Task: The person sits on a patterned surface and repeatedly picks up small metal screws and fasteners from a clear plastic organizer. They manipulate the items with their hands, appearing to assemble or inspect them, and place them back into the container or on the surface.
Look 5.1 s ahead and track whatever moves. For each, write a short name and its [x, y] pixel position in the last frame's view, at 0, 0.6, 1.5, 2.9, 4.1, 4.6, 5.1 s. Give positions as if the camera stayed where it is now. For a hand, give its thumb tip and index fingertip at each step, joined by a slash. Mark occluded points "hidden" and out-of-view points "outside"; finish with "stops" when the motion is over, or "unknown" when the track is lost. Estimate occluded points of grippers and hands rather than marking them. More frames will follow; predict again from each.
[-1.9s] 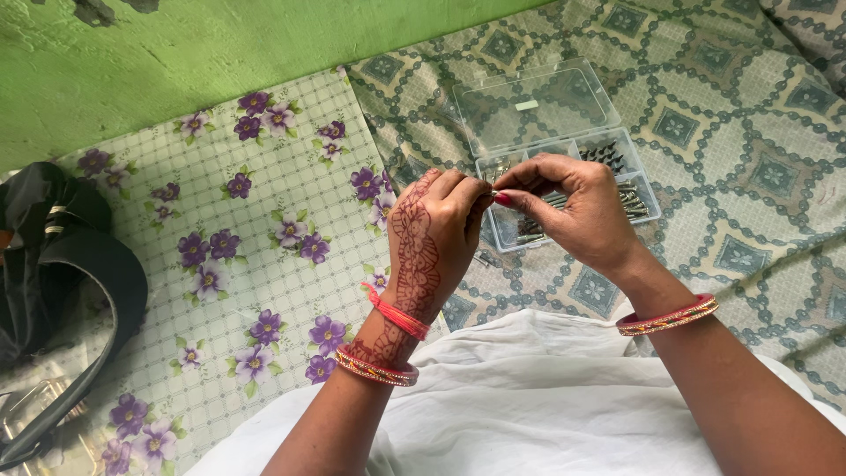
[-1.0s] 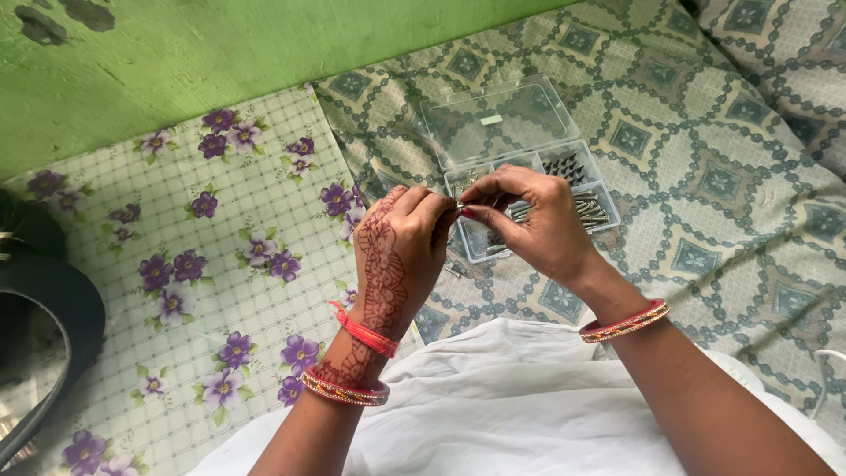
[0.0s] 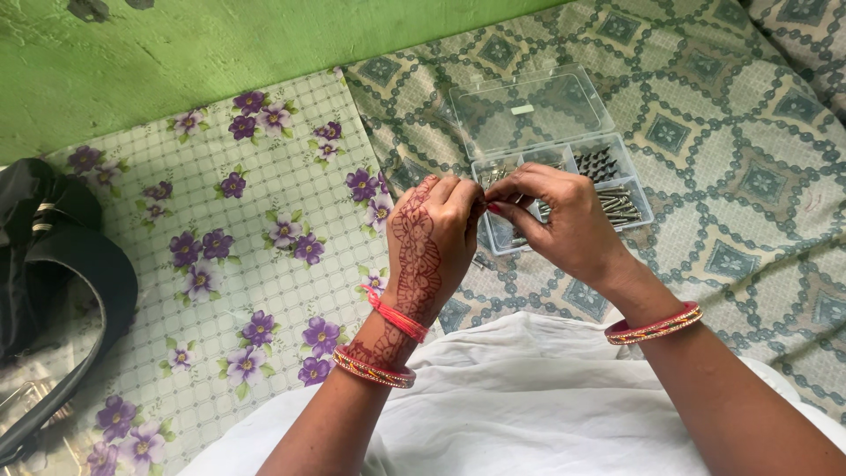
small silver screw: hidden hidden hidden hidden [447, 173] [471, 199] [484, 204]
left hand: [480, 202]/[471, 202] [470, 206]/[461, 202] [374, 183]/[419, 203] [389, 178]/[452, 200] [441, 182]/[444, 179] [464, 205]/[464, 200] [480, 207]/[475, 205]
right hand: [494, 210]/[491, 196] [573, 167]/[572, 158] [441, 256]/[432, 246] [466, 242]/[458, 235] [437, 450]/[435, 453] [500, 207]/[494, 168] [499, 203]/[491, 203]

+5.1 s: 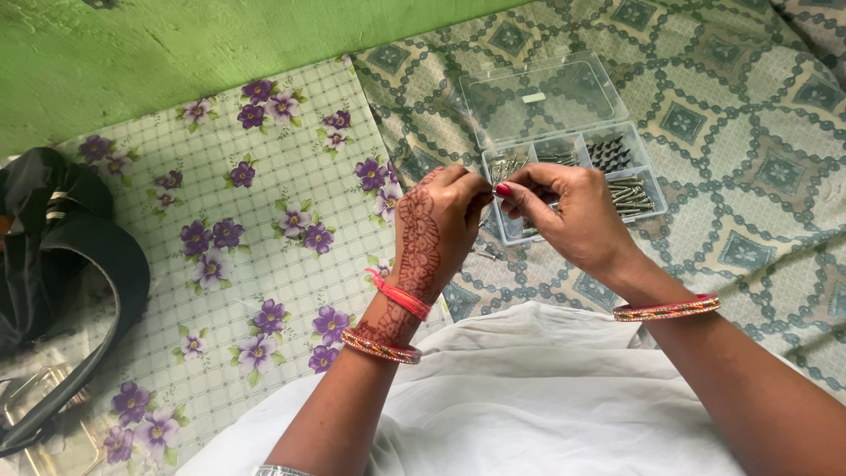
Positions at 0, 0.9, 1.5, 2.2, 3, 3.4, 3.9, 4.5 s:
small silver screw: [493, 192] [494, 189] [491, 183] [492, 190] [548, 162] [565, 154] hidden hidden
left hand: [489, 195]/[483, 192] [492, 191]/[480, 189] [491, 186]/[480, 182] [491, 189]/[478, 188] [472, 206]/[458, 205] [460, 217]/[454, 214] [447, 217]/[445, 215] [453, 242]/[453, 238]
right hand: [508, 191]/[500, 190] [507, 193]/[501, 179] [507, 188]/[501, 169] [506, 193]/[499, 181] [590, 148]/[588, 143] [578, 153]/[575, 146] [569, 143]/[561, 136] [536, 181]/[529, 170]

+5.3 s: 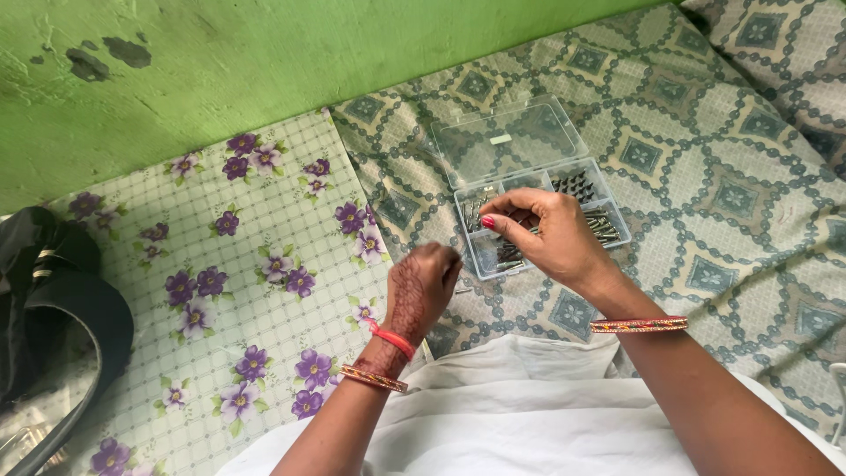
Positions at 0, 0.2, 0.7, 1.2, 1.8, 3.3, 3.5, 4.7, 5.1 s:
small silver screw: hidden [466, 226] [468, 217] [468, 215] [466, 217] [468, 218] [467, 219] [468, 226] [486, 196]
left hand: [459, 263]/[453, 265] [461, 231]/[453, 227] [461, 223]/[458, 215] [455, 222]/[454, 213] [453, 222]/[455, 210] [455, 226]/[457, 214] [456, 226]/[456, 214] [459, 226]/[458, 220] [455, 225]/[452, 220]
right hand: [487, 222]/[482, 212] [475, 222]/[467, 209] [478, 224]/[472, 209] [476, 232]/[472, 214] [480, 223]/[472, 215] [478, 225]/[474, 210] [481, 223]/[470, 212] [473, 234]/[468, 220] [506, 201]/[497, 196]

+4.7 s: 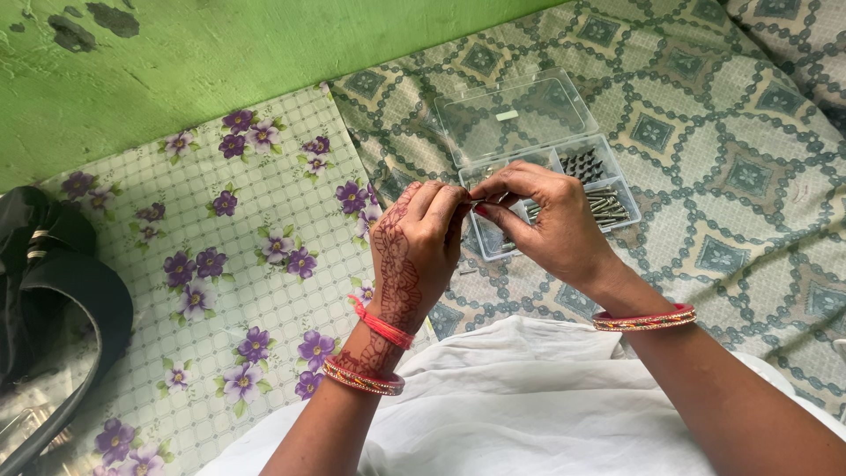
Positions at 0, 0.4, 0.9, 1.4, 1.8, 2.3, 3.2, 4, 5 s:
small silver screw: [473, 202] [492, 172] hidden hidden hidden hidden hidden hidden hidden
left hand: [465, 202]/[463, 196] [460, 201]/[456, 196] [426, 210]/[421, 210] [397, 232]/[402, 230] [422, 263]/[420, 259] [425, 233]/[427, 233] [455, 197]/[450, 191] [451, 197]/[442, 196] [402, 235]/[400, 230]
right hand: [479, 211]/[473, 196] [513, 176]/[504, 171] [549, 174]/[549, 169] [546, 180]/[543, 172] [507, 170]/[504, 159] [493, 197]/[486, 185] [471, 195]/[465, 186] [467, 197]/[460, 192] [532, 225]/[526, 223]

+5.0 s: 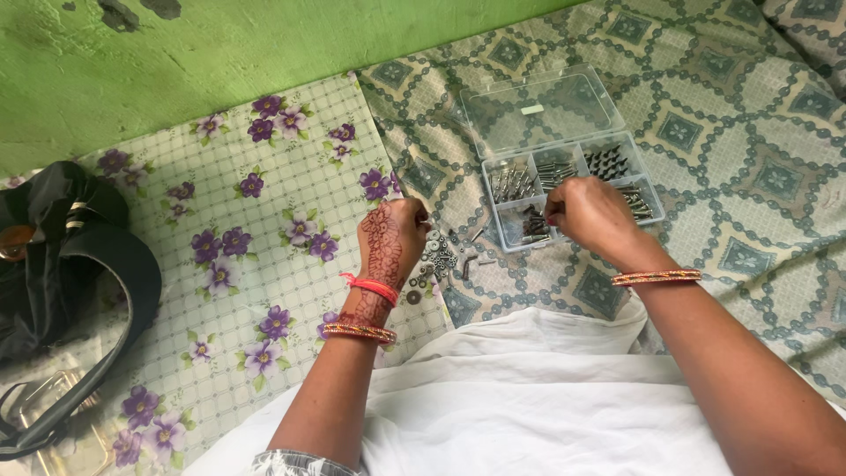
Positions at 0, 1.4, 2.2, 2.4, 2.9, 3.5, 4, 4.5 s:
short metal screw: hidden [469, 214] [486, 166] [490, 165] [489, 166] [488, 169] stops
left hand: [424, 220]/[423, 216] [462, 214]/[460, 213] [477, 169]/[479, 160] [489, 176]/[484, 166] [481, 172]/[475, 168] [478, 173]/[475, 167] [479, 175]/[478, 167] [484, 177]/[481, 170]
right hand: [556, 218]/[548, 215] [485, 221]/[481, 204] [501, 165]/[494, 165] [505, 167]/[497, 169] [503, 167]/[491, 162] [501, 178]/[497, 156] [505, 170]/[499, 155] [505, 181]/[495, 161]

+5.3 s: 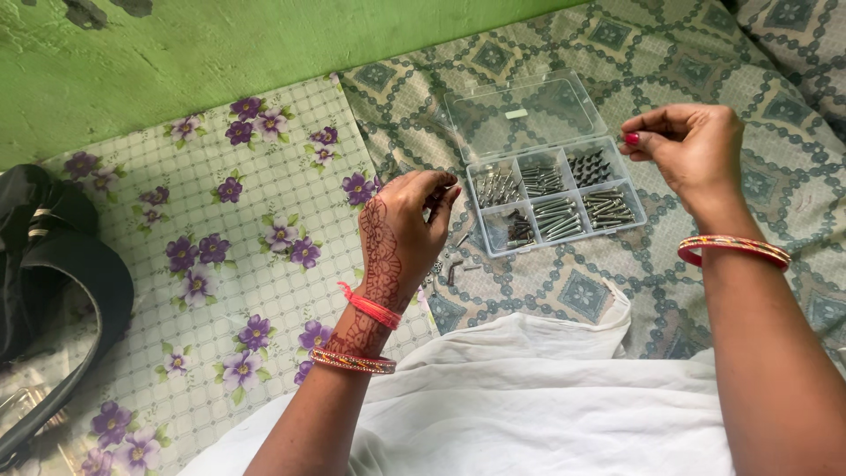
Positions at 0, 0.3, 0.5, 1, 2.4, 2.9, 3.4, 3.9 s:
short metal screw: hidden hidden hidden hidden hidden hidden [440, 192] [457, 169]
left hand: [456, 188]/[448, 182] [455, 187]/[447, 181] [458, 193]/[448, 186] [461, 217]/[449, 210] [417, 280]/[397, 249] [407, 234]/[408, 231] [441, 197]/[436, 170] [444, 177]/[448, 167]
right hand: [636, 132]/[630, 125] [643, 145]/[637, 134] [636, 149]/[630, 140] [606, 172]/[599, 158] [455, 284]/[444, 274] [448, 292]/[432, 288] [452, 205]/[444, 187] [475, 177]/[472, 168]

